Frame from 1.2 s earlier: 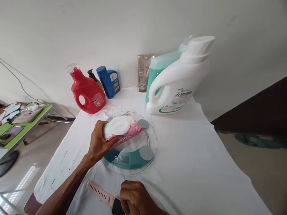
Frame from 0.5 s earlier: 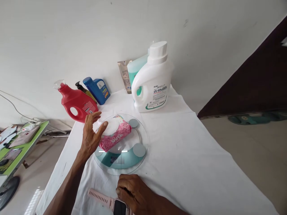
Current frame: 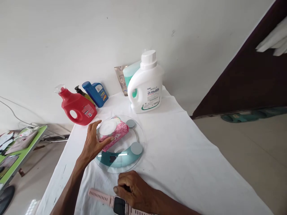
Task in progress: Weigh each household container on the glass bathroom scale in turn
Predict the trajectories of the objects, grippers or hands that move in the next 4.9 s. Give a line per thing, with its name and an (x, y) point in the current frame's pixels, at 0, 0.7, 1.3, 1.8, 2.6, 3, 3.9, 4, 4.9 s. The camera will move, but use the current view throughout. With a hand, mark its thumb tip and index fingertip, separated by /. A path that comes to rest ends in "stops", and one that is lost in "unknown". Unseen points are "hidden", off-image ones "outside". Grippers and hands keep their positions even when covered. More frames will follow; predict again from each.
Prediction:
pink wet wipes pack: (113, 133) (143, 114) (162, 115) (158, 116) stops
red detergent bottle: (78, 107) (78, 107) (78, 107) (78, 107) (62, 114) (78, 115) (104, 116) (104, 116) (103, 118)
left hand: (112, 136)/(103, 121) (142, 118)/(131, 109) (161, 122)/(150, 109) (75, 110)/(62, 110) (59, 115)/(56, 127) (69, 123)/(69, 135) (71, 132)/(78, 138) (72, 136)/(77, 143) (84, 132)/(88, 128)

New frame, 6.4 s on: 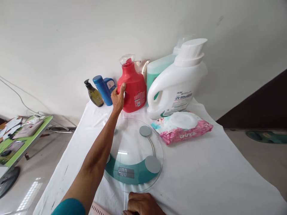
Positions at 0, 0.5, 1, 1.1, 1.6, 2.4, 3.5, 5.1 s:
blue plastic bottle: (106, 90) (106, 90) (92, 96) (88, 101) (116, 126) (119, 122) (113, 123) (111, 90)
left hand: (121, 84)/(120, 93) (109, 86)/(100, 85) (92, 94)/(81, 91) (88, 98)/(80, 96) (117, 128)/(111, 123) (79, 143)/(85, 145) (116, 133)/(110, 124) (117, 93)/(113, 94)

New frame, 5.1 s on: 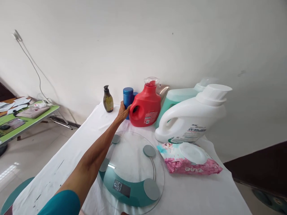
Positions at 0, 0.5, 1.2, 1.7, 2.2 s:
olive green pump bottle: (108, 100) (108, 100) (108, 118) (123, 143) (124, 142)
left hand: (131, 104)/(128, 104) (113, 99)/(102, 93) (115, 122)/(107, 115) (132, 158)/(125, 139) (92, 140)/(97, 143)

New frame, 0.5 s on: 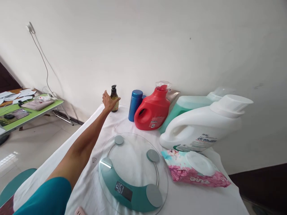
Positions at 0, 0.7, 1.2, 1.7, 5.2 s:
blue plastic bottle: (136, 105) (136, 105) (136, 105) (136, 105) (130, 102)
olive green pump bottle: (114, 100) (114, 116) (128, 141) (114, 95) (114, 95)
left hand: (119, 99)/(109, 91) (123, 123)/(115, 115) (139, 161)/(132, 141) (97, 138)/(102, 141) (130, 91)/(124, 94)

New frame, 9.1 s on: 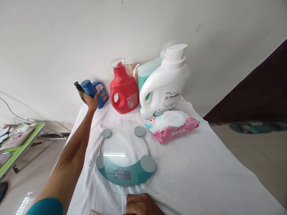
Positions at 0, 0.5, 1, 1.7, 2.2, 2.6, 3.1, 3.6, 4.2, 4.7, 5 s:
red detergent bottle: (124, 91) (123, 92) (121, 90) (110, 135) (112, 128) (113, 128) (113, 128) (115, 134) (75, 112) (77, 108) (77, 106)
left hand: (98, 91)/(88, 91) (116, 88)/(115, 96) (115, 86)/(110, 99) (86, 147)/(85, 153) (75, 148)/(92, 146) (74, 148)/(82, 159) (79, 148)/(86, 158) (92, 151)/(98, 146) (47, 111)/(57, 122) unknown

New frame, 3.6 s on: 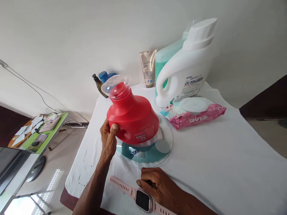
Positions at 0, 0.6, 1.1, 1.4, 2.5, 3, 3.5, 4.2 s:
pink wet wipes pack: (194, 113) (194, 113) (194, 113) (194, 113) (210, 113) (149, 121) (137, 132) (137, 132)
red detergent bottle: (132, 118) (97, 99) (96, 97) (96, 96) (98, 94) stops
left hand: (116, 125)/(118, 125) (78, 96)/(84, 106) unknown

